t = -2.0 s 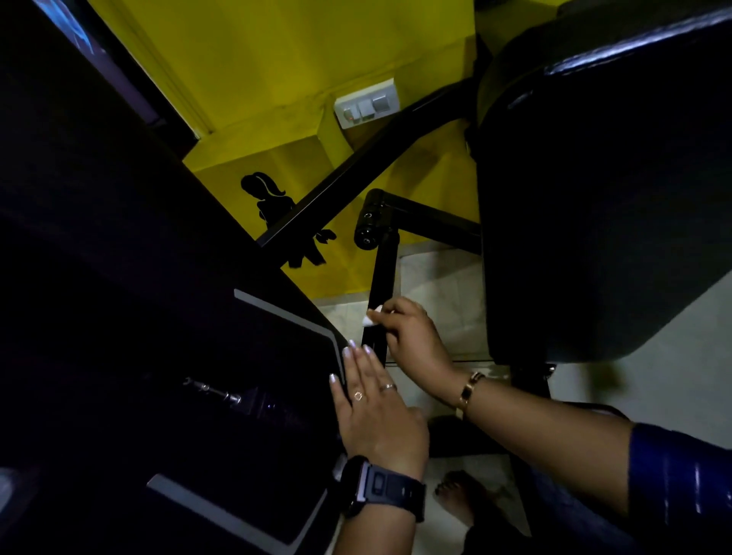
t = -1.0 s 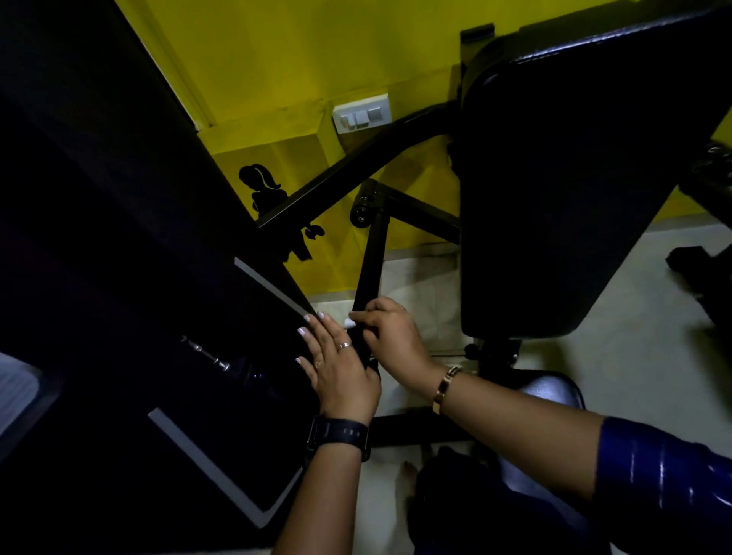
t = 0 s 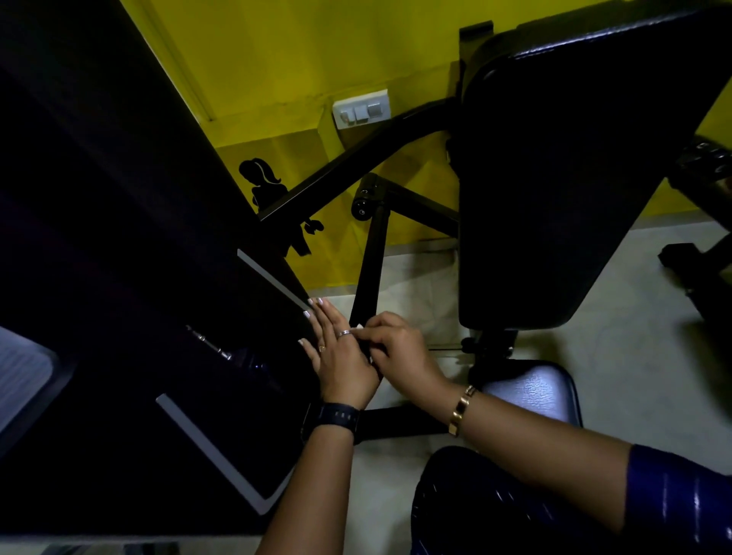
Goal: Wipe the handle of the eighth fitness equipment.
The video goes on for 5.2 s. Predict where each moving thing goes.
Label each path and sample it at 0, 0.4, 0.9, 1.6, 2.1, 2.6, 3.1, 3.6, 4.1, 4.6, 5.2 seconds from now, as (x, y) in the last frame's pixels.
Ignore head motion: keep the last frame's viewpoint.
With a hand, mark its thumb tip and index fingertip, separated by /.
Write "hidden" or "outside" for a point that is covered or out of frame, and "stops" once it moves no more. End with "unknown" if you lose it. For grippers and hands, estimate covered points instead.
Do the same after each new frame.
small white wipe: (347, 332) (345, 343) (334, 359) (365, 357) (354, 359) (350, 323) (353, 308) (349, 304) (361, 343) (370, 374) (330, 360)
left hand: (368, 338)/(312, 298) (334, 337)/(334, 312) (288, 334)/(324, 324) (291, 348)/(341, 340) (309, 356)/(339, 348) (370, 355)/(307, 334) (372, 350)/(308, 318) (370, 353)/(310, 315) (377, 352)/(331, 320) (326, 347)/(331, 340) (292, 350)/(328, 328)
right hand: (373, 349)/(351, 335) (366, 350)/(349, 336) (351, 362)/(335, 355) (365, 382)/(354, 374) (363, 379)/(350, 368) (375, 325)/(351, 315) (373, 314)/(356, 301) (368, 315)/(355, 303) (379, 354)/(364, 337) (374, 372)/(367, 367) (349, 375)/(334, 362)

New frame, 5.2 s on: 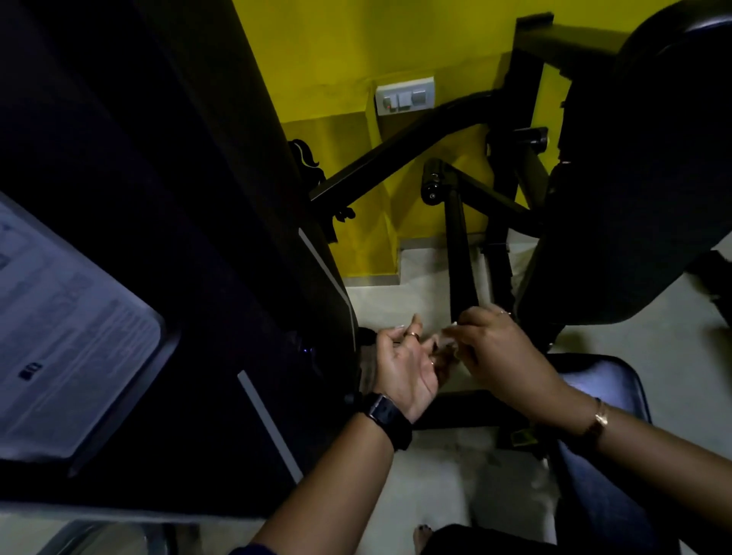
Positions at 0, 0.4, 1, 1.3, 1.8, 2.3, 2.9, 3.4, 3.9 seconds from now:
small white wipe: (443, 340) (461, 327) (490, 306) (487, 298) hidden hidden (436, 298) (440, 299) (442, 281)
left hand: (411, 328)/(432, 308) (418, 340)/(427, 312) (421, 320)/(442, 267) (433, 307)/(464, 263) (444, 285)/(472, 258) (438, 296)/(466, 253) (433, 293)/(459, 249) (420, 279)/(452, 241) (436, 256)/(457, 228)
right hand: (464, 356)/(450, 342) (463, 356)/(446, 348) (498, 311)/(487, 297) (485, 315)/(481, 293) (444, 316)/(452, 326) (433, 332)/(453, 346) (440, 314)/(447, 319) (454, 299)/(442, 288) (457, 290)/(445, 283)

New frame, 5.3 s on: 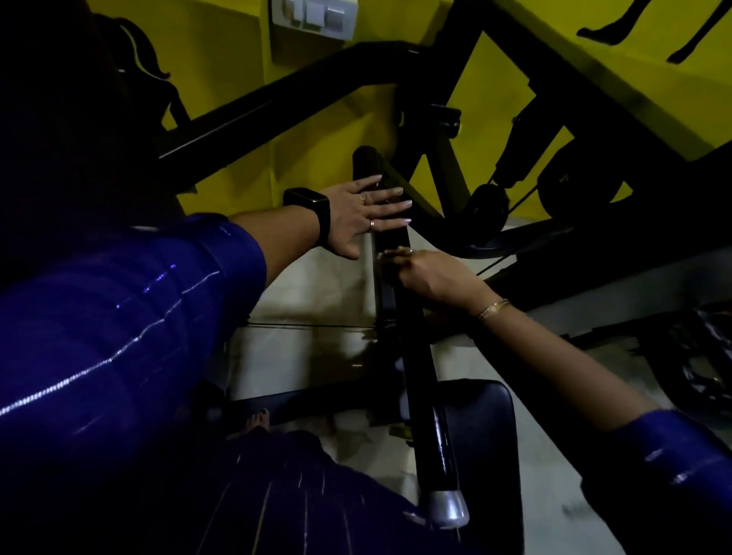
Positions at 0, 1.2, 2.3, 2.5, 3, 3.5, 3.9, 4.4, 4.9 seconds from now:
small white wipe: (381, 256) (384, 274) (399, 391) (395, 354) (393, 408) (458, 403) (424, 388) (391, 372) (414, 242)
left hand: (368, 249)/(411, 213) (377, 245)/(409, 211) (390, 293)/(405, 258) (392, 299)/(406, 262) (396, 324)/(409, 286) (405, 358)/(420, 314) (400, 355)/(418, 316) (391, 343)/(422, 312) (372, 261)/(380, 221)
right hand: (395, 267)/(387, 261) (390, 295)/(391, 287) (417, 410)/(393, 380) (404, 380)/(406, 366) (403, 409)/(397, 392) (500, 411)/(470, 390) (454, 456)/(456, 481) (433, 360)/(430, 368) (417, 253)/(419, 228)

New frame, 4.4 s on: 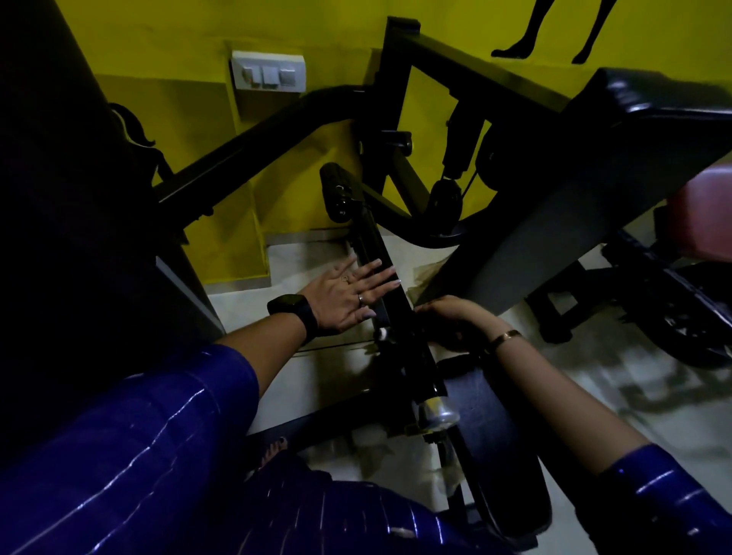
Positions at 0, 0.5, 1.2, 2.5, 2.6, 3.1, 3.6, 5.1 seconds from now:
small white wipe: (382, 334) (380, 224) (372, 212) (355, 216) (356, 226) (354, 222) (355, 216) (382, 277)
left hand: (375, 303)/(395, 271) (348, 244)/(350, 213) (341, 224)/(351, 189) (340, 222)/(351, 190) (342, 222)/(351, 191) (337, 227)/(351, 192) (336, 228)/(350, 192) (367, 263)/(374, 232)
right hand: (415, 315)/(414, 324) (384, 232)/(382, 213) (369, 224)/(375, 213) (356, 217)/(354, 213) (361, 228)/(356, 226) (358, 224)/(353, 223) (359, 217)/(355, 218) (383, 295)/(381, 291)

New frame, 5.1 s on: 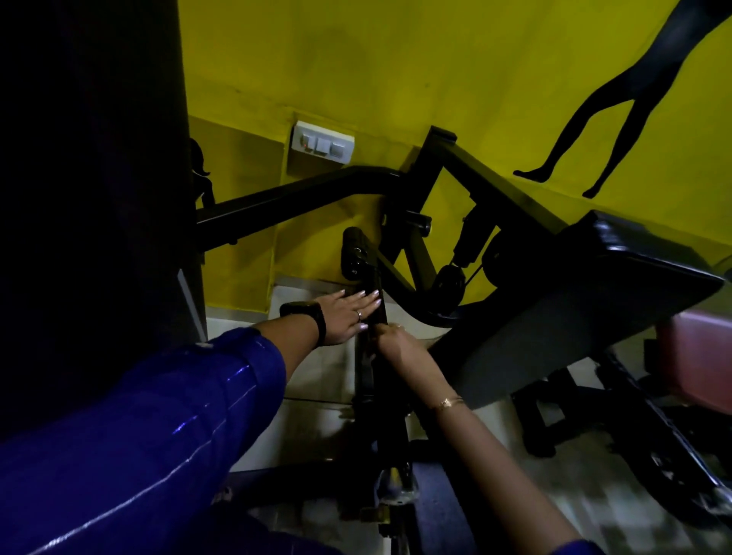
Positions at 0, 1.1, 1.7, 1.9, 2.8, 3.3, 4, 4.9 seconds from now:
small white wipe: (376, 339) hidden hidden hidden (408, 486) (411, 501) (391, 481) (396, 478)
left hand: (365, 322)/(379, 296) (381, 346)/(393, 314) (388, 371)/(398, 350) (392, 375)/(404, 354) (408, 442)/(428, 420) (425, 452)/(444, 435) (420, 441)/(435, 430) (420, 436)/(430, 431)
right hand: (373, 356)/(372, 352) (359, 401)/(370, 393) (376, 410)/(366, 394) (382, 416)/(385, 407) (401, 535)/(413, 489) (410, 527)/(418, 500) (396, 493)/(404, 471) (399, 483)/(407, 460)

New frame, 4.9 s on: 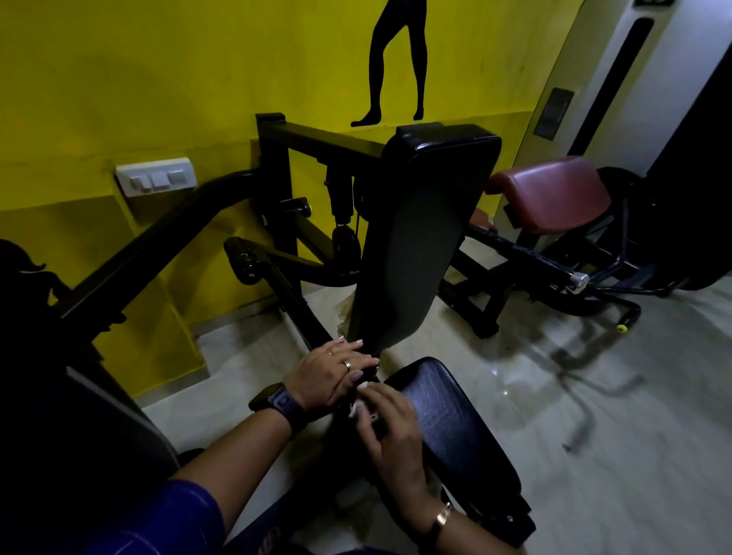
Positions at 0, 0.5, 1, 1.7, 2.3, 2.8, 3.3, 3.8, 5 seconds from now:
small white wipe: (358, 399) (358, 390) (363, 427) (365, 391) (352, 409) (357, 407) (368, 419) (377, 413) (348, 403)
right hand: (362, 401)/(360, 382) (354, 408)/(351, 390) (380, 401)/(357, 400) (359, 394)/(359, 380) (372, 435)/(352, 402) (369, 435)/(352, 405) (360, 464)/(365, 407) (357, 448)/(382, 394) (344, 408)/(354, 368)

